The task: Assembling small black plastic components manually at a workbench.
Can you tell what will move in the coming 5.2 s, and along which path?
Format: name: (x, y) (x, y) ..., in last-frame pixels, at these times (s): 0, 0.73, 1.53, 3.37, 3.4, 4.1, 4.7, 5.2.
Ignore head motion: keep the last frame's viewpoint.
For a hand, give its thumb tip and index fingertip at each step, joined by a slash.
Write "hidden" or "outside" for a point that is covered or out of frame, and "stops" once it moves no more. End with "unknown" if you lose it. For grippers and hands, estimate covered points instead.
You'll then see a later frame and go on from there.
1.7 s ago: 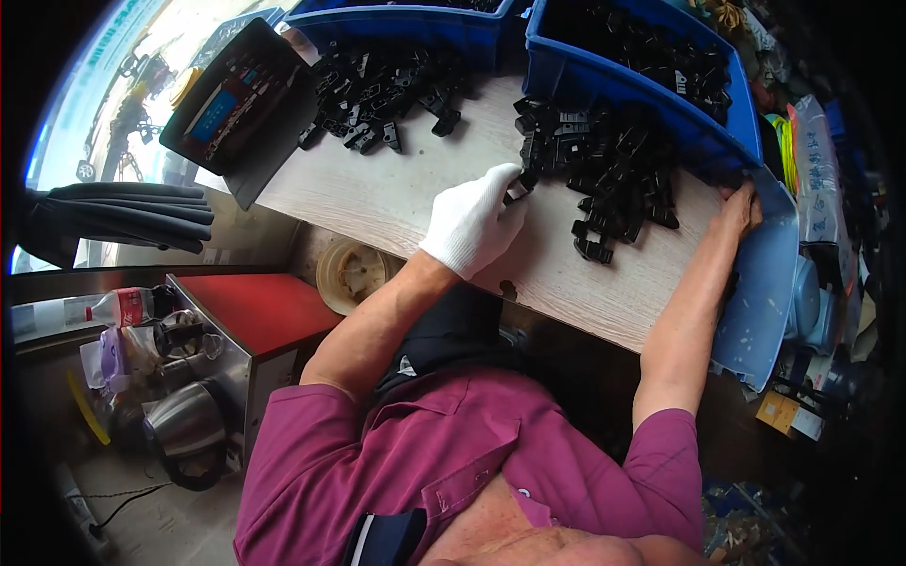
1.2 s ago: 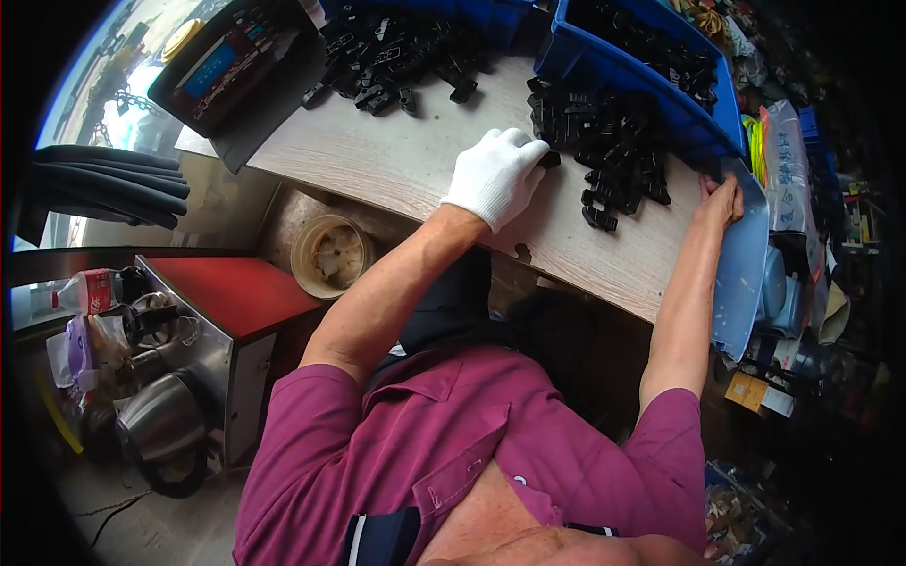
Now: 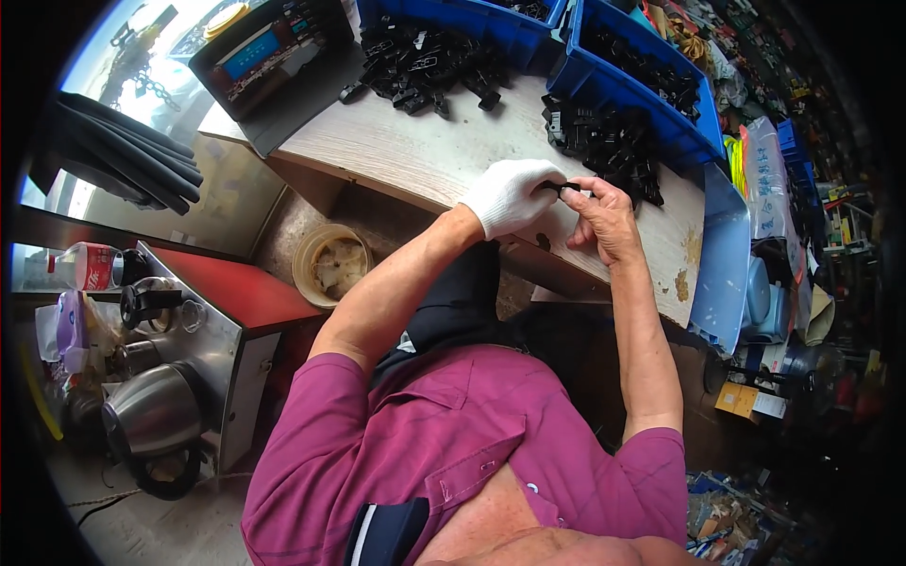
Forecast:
black plastic housing: (563, 187) (551, 189) (541, 183) hidden hidden hidden hidden hidden
black plastic clip piece: hidden (465, 112) (524, 159) hidden hidden hidden hidden hidden
black plastic clip piece: (490, 100) (490, 100) (490, 100) (510, 130) (512, 130) (531, 143) (552, 174) (548, 176)
black plastic housing: (607, 207) (607, 207) (607, 207) (607, 207) (607, 207) (590, 197) (560, 195) (551, 190)
left hand: (551, 191)/(559, 176) (449, 111)/(452, 106) (519, 168)/(525, 156) (489, 127)/(501, 118) (491, 127)/(503, 118) (520, 146)/(528, 136) (543, 183)/(547, 164) (533, 179)/(542, 164)
right hand: (567, 190)/(565, 184) (558, 191)/(560, 188) (543, 192)/(550, 185) (643, 219)/(645, 219) (634, 218)/(637, 218) (576, 211)/(580, 218) (549, 209)/(549, 201) (546, 189)/(548, 187)

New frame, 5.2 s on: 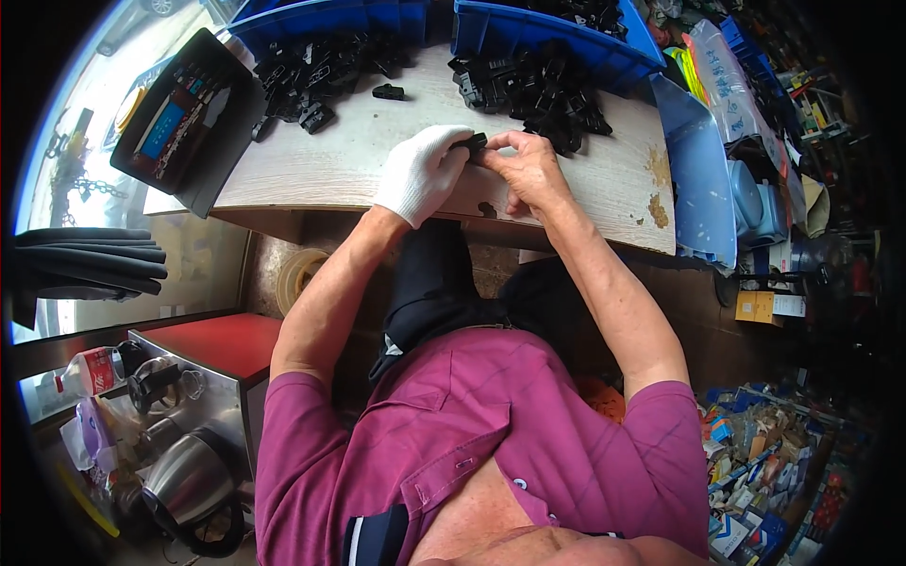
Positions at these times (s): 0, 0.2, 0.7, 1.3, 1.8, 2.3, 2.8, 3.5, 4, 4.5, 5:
black plastic clip piece: (473, 141) (473, 141) (478, 145) (482, 151) (490, 151) (490, 153) hidden hidden hidden hidden hidden
black plastic housing: (478, 156) (478, 155) (482, 156) (484, 157) (493, 154) (493, 154) (492, 156) (652, 155) hidden hidden hidden
black plastic clip piece: (388, 92) (388, 92) (388, 92) (388, 92) (388, 92) (388, 92) (388, 92) (417, 90) (430, 102) (445, 118) (480, 114)
black plastic housing: hidden hidden hidden hidden hidden hidden hidden (537, 145) (522, 137) (514, 134) (502, 132)
left hand: (461, 149)/(465, 131) (461, 148)/(467, 131) (463, 155)/(472, 136) (462, 153)/(476, 140) (466, 158)/(488, 147) (460, 170)/(482, 146) (463, 171)/(481, 149) (415, 102)/(421, 99) (425, 105)/(417, 98) (439, 126)/(441, 108) (477, 123)/(474, 107)
right hand: (481, 154)/(484, 151) (480, 153)/(483, 151) (487, 155)/(486, 153) (483, 170)/(482, 148) (487, 169)/(482, 148) (486, 170)/(481, 147) (479, 169)/(483, 152) (653, 146)/(653, 153) (537, 152)/(545, 152) (522, 146)/(532, 146) (511, 143)/(521, 136)

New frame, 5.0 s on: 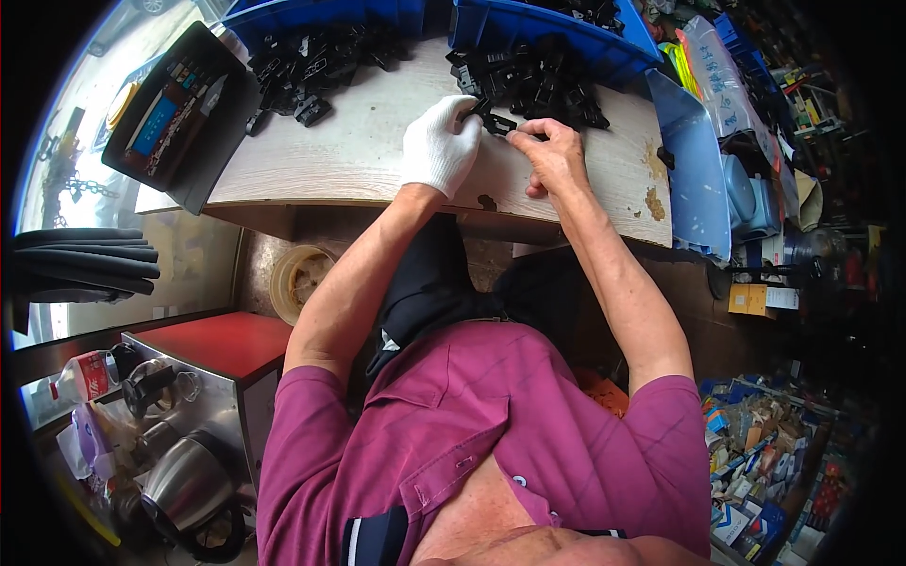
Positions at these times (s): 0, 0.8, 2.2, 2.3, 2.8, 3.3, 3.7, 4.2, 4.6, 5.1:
black plastic clip piece: hidden hidden hidden hidden (388, 111) (384, 101) (395, 107) (509, 130) hidden hidden
black plastic housing: hidden hidden hidden hidden (542, 134) (545, 133) (537, 136) (525, 144) (540, 152) (535, 148)
left hand: (476, 116)/(472, 100) (473, 117)/(471, 100) (430, 123)/(438, 98) (367, 111)/(365, 92) (372, 124)/(386, 106) (374, 98)/(370, 93) (386, 114)/(391, 95) (494, 135)/(507, 121) (519, 152)/(539, 141) (501, 151)/(515, 130)
right hand: (510, 137)/(519, 129) (488, 146)/(490, 138) (489, 145)/(496, 133) (502, 142)/(512, 135) (647, 142)/(649, 143) (548, 143)/(555, 132) (546, 139)/(552, 139) (527, 156)/(529, 144) stops

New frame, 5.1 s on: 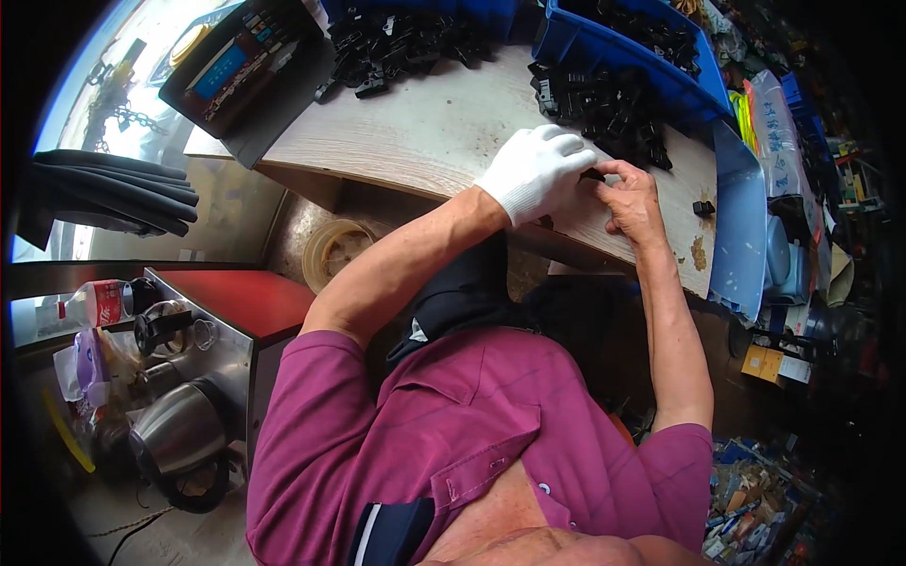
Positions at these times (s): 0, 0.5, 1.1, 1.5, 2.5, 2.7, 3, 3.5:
black plastic housing: (595, 173) (709, 189) hidden hidden hidden hidden hidden hidden
black plastic clip piece: hidden hidden (436, 104) (453, 110) (595, 153) (604, 159) hidden hidden
black plastic housing: hidden (634, 166) (634, 166) (618, 166) (598, 164) (606, 165) (608, 168) (612, 173)
left hand: (564, 170)/(581, 152) (389, 90)/(392, 79) (418, 85)/(445, 76) (439, 113)/(455, 100) (582, 157)/(593, 138) (590, 163)/(600, 152) (589, 170)/(602, 163) (584, 180)/(600, 163)
right hand: (591, 183)/(592, 171) (706, 193)/(704, 196) (642, 174)/(644, 149) (630, 172)/(633, 163) (605, 176)/(613, 156) (604, 179)/(610, 161) (604, 181)/(608, 168) (603, 181)/(597, 161)

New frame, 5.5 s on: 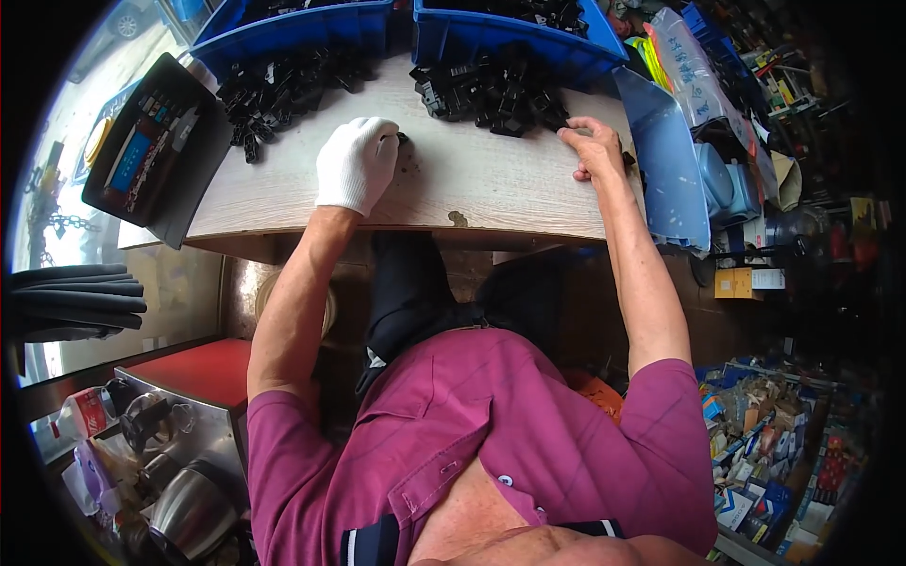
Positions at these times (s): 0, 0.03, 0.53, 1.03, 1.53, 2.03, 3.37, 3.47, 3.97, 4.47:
black plastic clip piece: (401, 139) (401, 138) (402, 125) (486, 149) hidden hidden hidden hidden hidden hidden
black plastic housing: (558, 122) (558, 123) (551, 134) (503, 164) (522, 167) hidden hidden hidden hidden hidden
black plastic clip piece: hidden hidden hidden hidden hidden hidden (350, 145) (365, 143) (377, 144) (501, 169)
black plastic housing: hidden hidden hidden hidden hidden hidden hidden hidden (550, 131) (509, 172)
left hand: (389, 134)/(393, 128) (388, 136)/(392, 131) (392, 139)/(393, 133) (470, 155)/(482, 137) (500, 175)/(518, 161) (495, 187)/(508, 166) (344, 156)/(347, 138) (357, 154)/(360, 138) (374, 157)/(372, 134) (488, 170)/(504, 160)
right hand: (561, 129)/(568, 125) (561, 130)/(567, 126) (549, 140)/(561, 136) (513, 176)/(515, 164) (516, 176)/(509, 161) (512, 179)/(506, 163) (531, 106)/(539, 114) (528, 107)/(536, 113) (557, 143)/(562, 144) (513, 185)/(513, 174)

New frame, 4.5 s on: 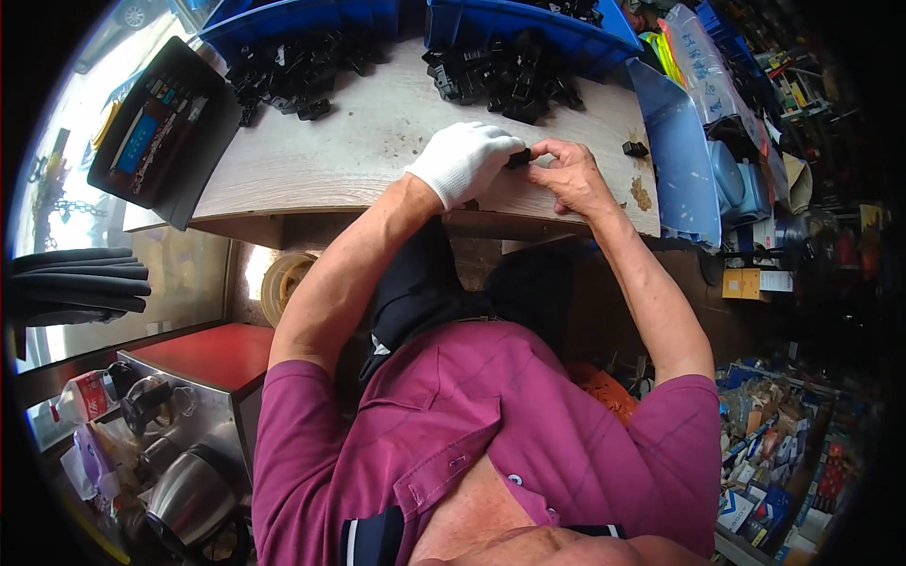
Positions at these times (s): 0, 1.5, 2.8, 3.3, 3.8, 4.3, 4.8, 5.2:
black plastic clip piece: hidden (379, 105) (476, 134) hidden hidden hidden hidden hidden
black plastic housing: hidden hidden (548, 133) (542, 152) (542, 151) (569, 131) hidden hidden
black plastic clip piece: hidden hidden hidden hidden hidden (251, 111) (295, 111) (328, 116)
left hand: (503, 156)/(519, 147) (399, 124)/(390, 120) (468, 143)/(472, 122) (520, 155)/(538, 143) (515, 168)/(532, 146) (254, 115)/(244, 112) (290, 121)/(289, 104) (326, 124)/(323, 106)
right hand: (527, 172)/(528, 161) (598, 114)/(607, 118) (551, 147)/(556, 131) (535, 162)/(531, 148) (535, 162)/(529, 147) (566, 138)/(574, 139) (583, 113)/(588, 123) (525, 97)/(538, 111)

